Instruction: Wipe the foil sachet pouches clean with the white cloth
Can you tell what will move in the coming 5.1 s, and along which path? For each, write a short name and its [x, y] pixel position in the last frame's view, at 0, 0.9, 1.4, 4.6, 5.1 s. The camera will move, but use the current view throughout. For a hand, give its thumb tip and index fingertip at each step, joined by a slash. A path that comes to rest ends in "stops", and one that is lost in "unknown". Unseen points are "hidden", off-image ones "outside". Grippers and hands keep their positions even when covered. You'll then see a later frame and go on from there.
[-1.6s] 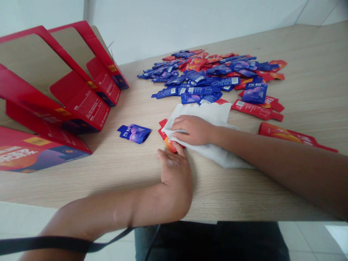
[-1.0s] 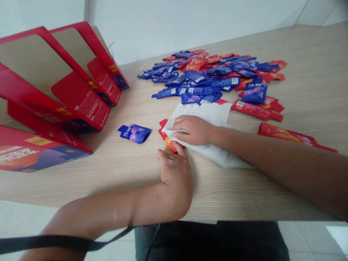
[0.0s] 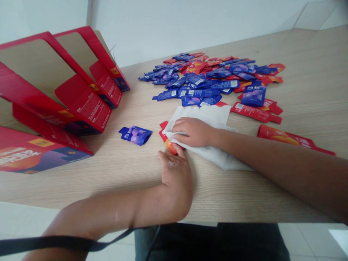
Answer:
white cloth: [209, 136] [204, 139] [204, 138] [231, 127] [228, 133]
red and orange foil sachet: [169, 140] [172, 153] [172, 151] [160, 133] [161, 133]
left hand: [175, 160]/[173, 145] [174, 161]/[173, 152] [173, 160]/[173, 150] [167, 162]/[166, 153] [168, 162]/[170, 157]
right hand: [174, 137]/[175, 139] [169, 144]/[172, 146] [170, 141]/[174, 146] [210, 93]/[210, 91] [197, 95]/[193, 94]

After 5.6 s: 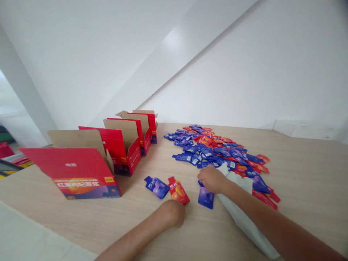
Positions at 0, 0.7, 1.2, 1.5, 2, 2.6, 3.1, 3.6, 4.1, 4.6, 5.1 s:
white cloth: [239, 203] [238, 204] [244, 210] [225, 213] [226, 203] [224, 203] [226, 205] [225, 204] [225, 207] [229, 209] [228, 210]
blue and purple foil sachet: [206, 196] [203, 207] [203, 205] [201, 212] [199, 201] [198, 198] [199, 199] [199, 197] [201, 198] [201, 194] [203, 197]
left hand: [188, 225]/[187, 218] [195, 230]/[191, 208] [214, 255]/[209, 206] outside/[209, 212] [202, 241]/[204, 208] [204, 225]/[203, 203] [205, 216]/[205, 200] [206, 212]/[205, 198] [207, 213]/[207, 200] stops
right hand: [203, 182]/[203, 186] [215, 183]/[212, 178] [227, 180]/[222, 175] [202, 200]/[201, 199] [204, 187]/[203, 185] [205, 186]/[204, 187] [205, 188]/[204, 188] [206, 187]/[201, 182] [201, 189]/[197, 187] [203, 187]/[202, 189] [202, 186]/[200, 188]

